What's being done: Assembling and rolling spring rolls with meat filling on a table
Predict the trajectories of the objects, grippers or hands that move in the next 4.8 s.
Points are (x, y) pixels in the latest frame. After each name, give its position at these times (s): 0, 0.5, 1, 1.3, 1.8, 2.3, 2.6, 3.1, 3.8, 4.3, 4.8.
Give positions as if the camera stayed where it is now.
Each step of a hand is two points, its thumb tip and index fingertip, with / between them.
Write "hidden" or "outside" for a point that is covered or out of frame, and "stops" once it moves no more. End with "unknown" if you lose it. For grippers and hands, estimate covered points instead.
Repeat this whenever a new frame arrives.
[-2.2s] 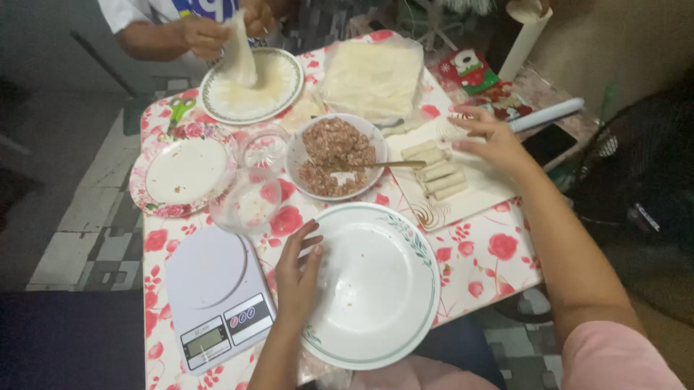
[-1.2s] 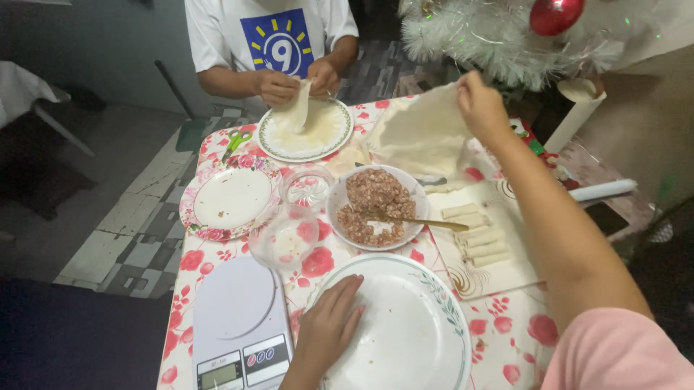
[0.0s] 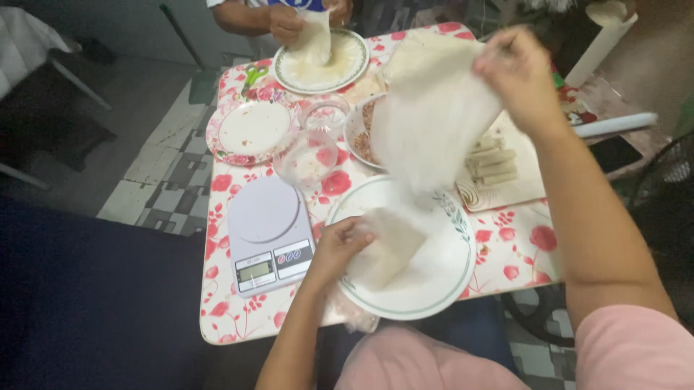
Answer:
thin round spring roll wrapper: (386, 247) (342, 244) (389, 282) (397, 293) (389, 217) (397, 242) stops
thin round spring roll wrapper: (434, 119) (440, 69) stops
gold fork: (429, 141) (429, 141) (429, 141) (429, 141) (429, 141) (422, 143) (430, 123) (429, 119) (426, 134) (433, 120) (425, 143)
left hand: (374, 237)/(374, 226) (342, 220)/(355, 205) (401, 262)/(403, 233) (402, 283)/(406, 238) (375, 259)/(386, 250) (371, 203)/(374, 190) (357, 199)/(364, 176) (349, 194)/(353, 178) (346, 193)/(349, 181) stops
right hand: (474, 65)/(491, 52) (478, 52)/(511, 17) (417, 275)/(396, 245) (425, 301)/(409, 287) (442, 204)/(433, 202) (439, 141)/(441, 134) (446, 122)/(441, 120) (440, 113)/(443, 118) (441, 127)/(441, 130) (445, 106)/(445, 113) (431, 139)/(428, 139)

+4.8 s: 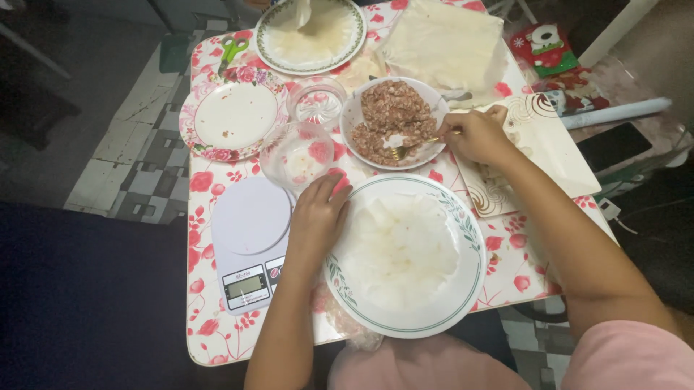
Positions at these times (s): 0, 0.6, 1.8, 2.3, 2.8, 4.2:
gold fork: (436, 139) (444, 112) (431, 117) (435, 111) (431, 125) (436, 128)
right hand: (445, 137)/(442, 137) (469, 113)/(469, 110) (448, 109)/(447, 112) (447, 97)/(452, 108) (444, 118)/(447, 122) (455, 117)/(457, 122)

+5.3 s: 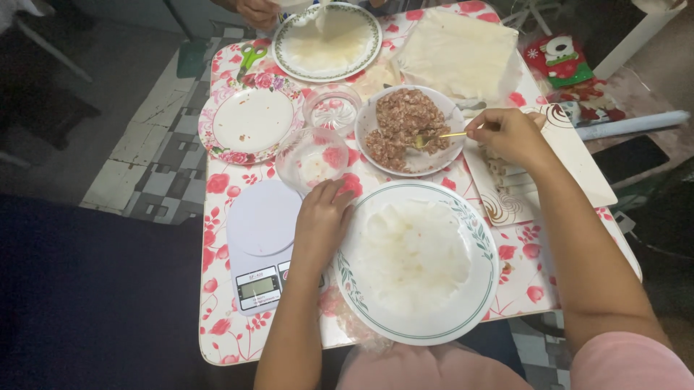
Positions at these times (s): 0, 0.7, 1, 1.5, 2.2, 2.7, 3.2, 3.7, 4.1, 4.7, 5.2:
gold fork: (458, 134) (441, 129) (438, 130) (450, 141) (456, 132) (443, 141) (453, 143) (465, 135) (449, 143) (442, 137) (453, 139)
right hand: (474, 136)/(470, 133) (457, 121)/(460, 127) (451, 133)/(455, 133) (464, 143)/(459, 139) (479, 130)/(478, 129) (453, 137)/(455, 136) (468, 143)/(463, 139) (478, 129)/(482, 130) (466, 141)/(464, 137) (454, 135)/(456, 134) (457, 140)/(457, 137)

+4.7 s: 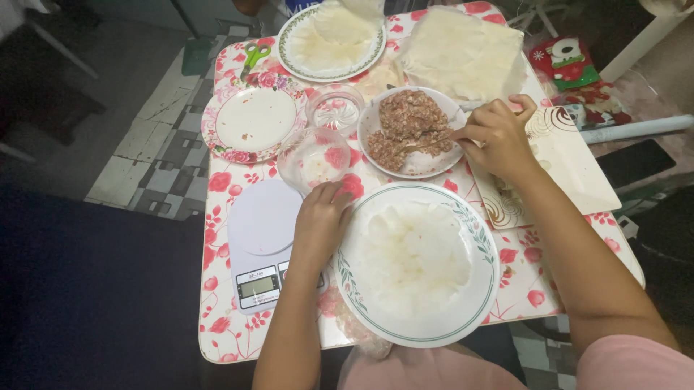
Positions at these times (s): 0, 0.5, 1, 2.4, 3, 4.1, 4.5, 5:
gold fork: (445, 140) (456, 142) (445, 140) (450, 157) (465, 233) (523, 262) (461, 165) (460, 163)
left hand: (349, 209)/(352, 195) (349, 208)/(352, 195) (349, 209)/(351, 196) (349, 209)/(353, 197) (362, 209)/(364, 197) (431, 271)/(431, 273) (399, 276)/(397, 258) (417, 289)/(411, 270)
right hand: (457, 137)/(459, 136) (460, 142)/(460, 140) (455, 139)/(457, 136) (461, 155)/(460, 155) (487, 232)/(486, 224) (555, 257)/(550, 272) (485, 163)/(466, 161) (427, 280)/(415, 271)

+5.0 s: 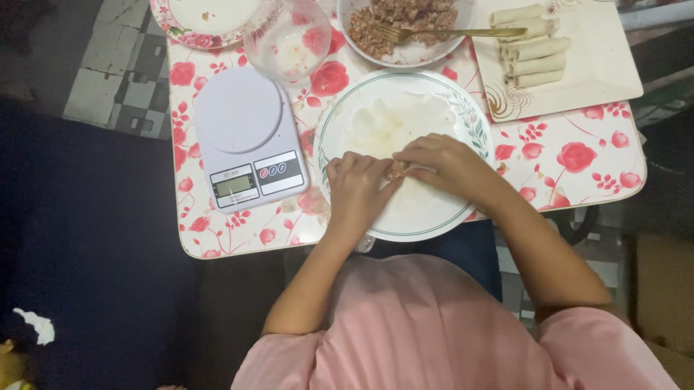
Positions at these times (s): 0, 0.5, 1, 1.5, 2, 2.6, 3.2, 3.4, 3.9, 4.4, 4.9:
right hand: (407, 172)/(395, 162) (405, 184)/(400, 170) (414, 177)/(408, 160) (414, 178)/(400, 158) (421, 176)/(411, 157) (421, 173)/(416, 164) (417, 177)/(412, 164) (416, 175)/(411, 165) (411, 180)/(406, 164) (410, 183)/(402, 166) (408, 181)/(403, 175)

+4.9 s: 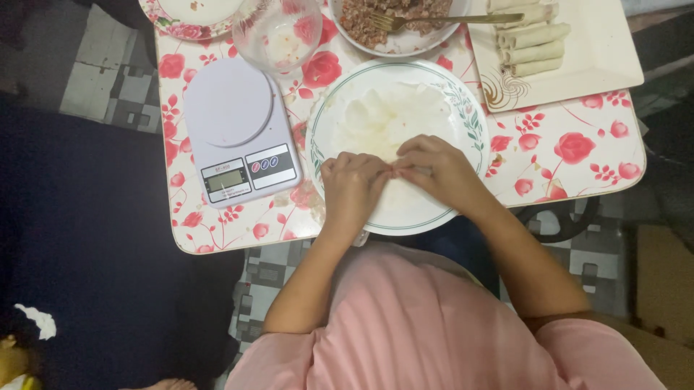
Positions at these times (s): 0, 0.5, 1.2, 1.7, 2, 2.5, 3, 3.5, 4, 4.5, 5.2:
left hand: (388, 175)/(389, 169) (388, 178)/(385, 169) (395, 173)/(396, 168) (312, 165)/(306, 151) (311, 169)/(306, 158) (371, 182)/(376, 164) (380, 178)/(384, 164) (378, 168)/(378, 148) (366, 149)/(370, 126) (355, 147)/(362, 123) (368, 164)/(363, 146)
right hand: (400, 176)/(395, 169) (398, 176)/(391, 167) (405, 171)/(398, 164) (366, 202)/(363, 181) (360, 198)/(361, 197) (404, 169)/(410, 149) (404, 184)/(386, 175) (413, 187)/(394, 173) (406, 191)/(377, 173) stops

